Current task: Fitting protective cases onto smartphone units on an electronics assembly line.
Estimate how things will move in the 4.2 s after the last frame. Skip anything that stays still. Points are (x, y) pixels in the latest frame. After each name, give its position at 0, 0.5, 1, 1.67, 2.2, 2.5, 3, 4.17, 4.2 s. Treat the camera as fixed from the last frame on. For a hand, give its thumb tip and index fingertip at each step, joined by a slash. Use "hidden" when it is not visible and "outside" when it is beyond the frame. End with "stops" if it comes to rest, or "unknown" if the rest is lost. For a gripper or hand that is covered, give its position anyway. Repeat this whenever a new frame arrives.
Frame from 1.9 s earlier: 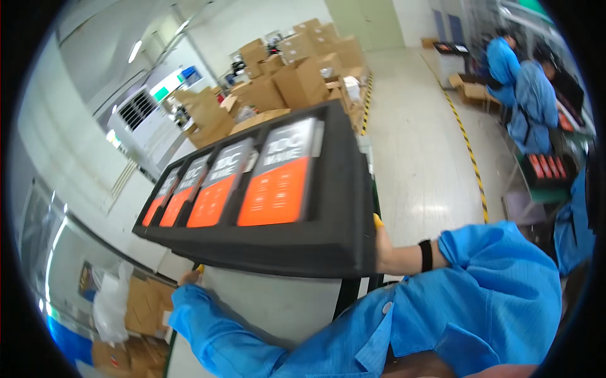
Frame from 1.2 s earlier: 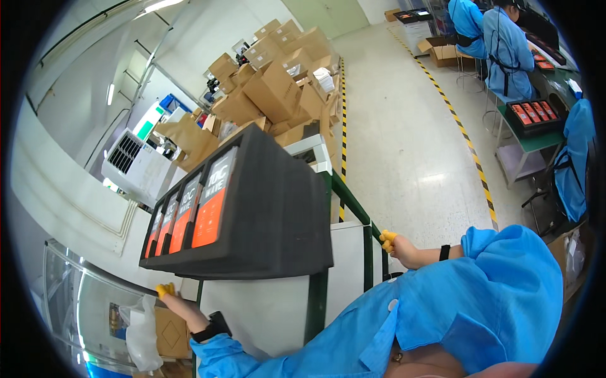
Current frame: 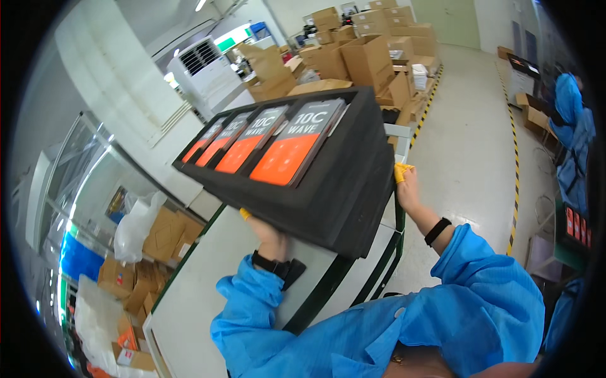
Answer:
left hand: (246, 202)/(253, 190) (270, 200)/(282, 195) (325, 277)/(341, 269) outside unknown
right hand: (399, 176)/(397, 172) (408, 196)/(404, 190) (421, 315)/(419, 308) outside unknown

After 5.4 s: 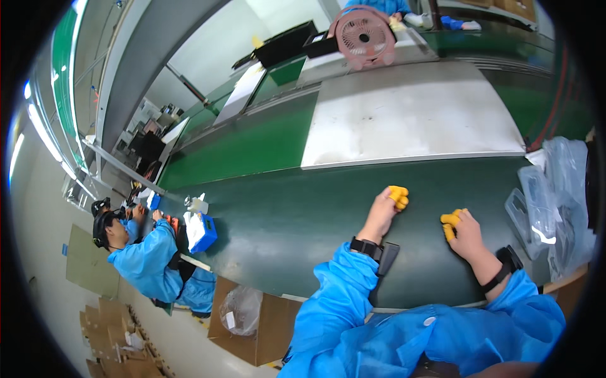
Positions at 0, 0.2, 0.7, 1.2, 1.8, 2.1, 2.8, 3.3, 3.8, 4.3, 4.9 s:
left hand: (398, 189)/(404, 191) (401, 190)/(408, 186) (465, 254)/(459, 245) (447, 240)/(439, 235) (436, 227)/(436, 216) (441, 234)/(439, 218) (404, 213)/(407, 206) (417, 195)/(416, 189) (426, 216)/(425, 210) (436, 213)/(438, 206) (421, 195)/(429, 189)
right hand: (448, 228)/(446, 220) (445, 222)/(441, 214) (444, 217)/(445, 209) (456, 204)/(455, 197) (451, 212)/(451, 194) (446, 223)/(442, 205) (444, 221)/(440, 204) (440, 225)/(436, 209) (440, 224)/(439, 212) (412, 267)/(403, 270) (403, 277)/(401, 282)

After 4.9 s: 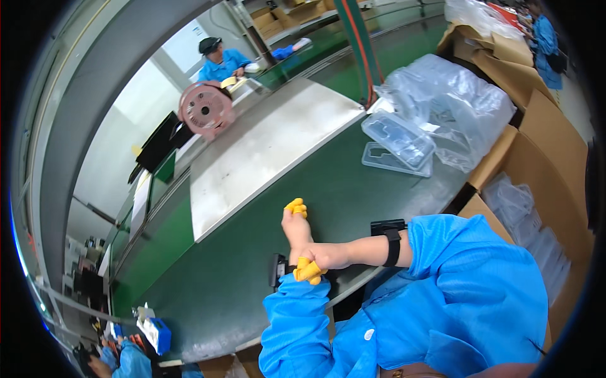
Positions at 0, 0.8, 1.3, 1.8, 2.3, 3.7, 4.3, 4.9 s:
translucent plastic bag of phone cases: (450, 107) (450, 107) (450, 107) (450, 107) (450, 107) (458, 112) stops
left hand: (296, 208)/(300, 200) (284, 213)/(282, 212) stops
right hand: (301, 278)/(306, 283) (391, 119)/(395, 101) (381, 132)/(399, 111) (387, 116)/(402, 113) (440, 93)/(441, 75) (484, 127)/(486, 124) (475, 126)/(477, 118) (492, 127)/(501, 123)

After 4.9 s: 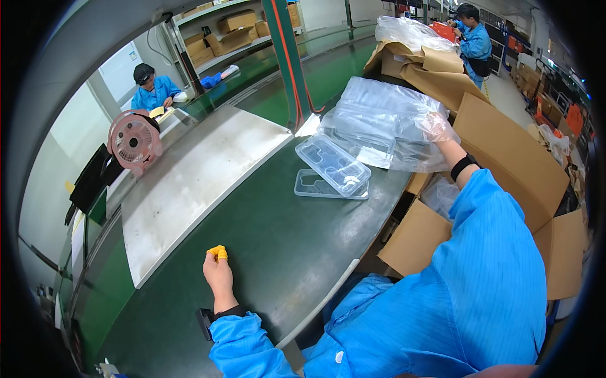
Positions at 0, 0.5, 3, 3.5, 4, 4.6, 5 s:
right hand: (421, 132)/(429, 127) (400, 108)/(420, 108) unknown

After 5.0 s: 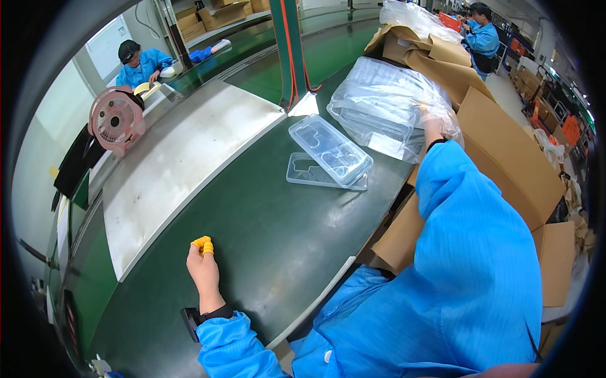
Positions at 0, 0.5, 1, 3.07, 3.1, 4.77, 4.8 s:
translucent plastic bag of phone cases: hidden hidden (394, 107) (401, 105) (400, 103) (378, 104) (379, 104)
stack of clear plastic phone cases: hidden hidden hidden (418, 98) (416, 98) (403, 105) (402, 105)
left hand: (205, 245)/(205, 239) (205, 244)/(204, 239) (205, 246)/(205, 240) (214, 235)/(212, 230) (214, 235)/(212, 230) (217, 240)/(215, 235) (216, 240)/(214, 235)

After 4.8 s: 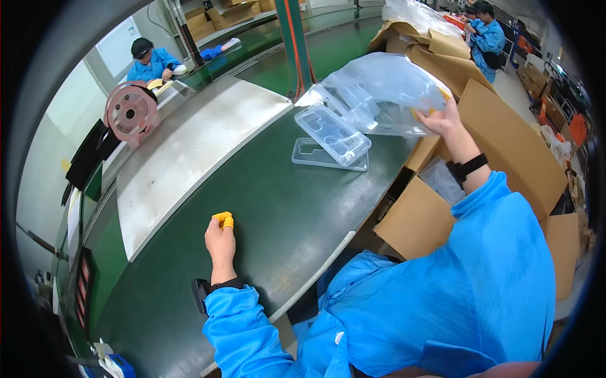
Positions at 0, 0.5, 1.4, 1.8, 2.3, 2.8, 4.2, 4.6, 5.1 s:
translucent plastic bag of phone cases: (381, 94) (382, 97) (394, 97) stops
stack of clear plastic phone cases: (401, 94) (387, 111) (329, 110) stops
left hand: (227, 218)/(225, 214) (226, 218)/(224, 213) (228, 222)/(227, 216) (229, 221)/(227, 216) (229, 221)/(227, 216) (229, 222)/(227, 217) (227, 218)/(226, 213) (133, 231)/(135, 228) (130, 272)/(121, 276)
right hand: (441, 86)/(424, 86) (431, 111)/(409, 110) (365, 98)/(344, 109) (366, 90)/(347, 109) (366, 98)/(378, 79) (337, 128)/(343, 98) (303, 148)/(299, 141) (317, 174)/(311, 162) (303, 189)/(301, 181)

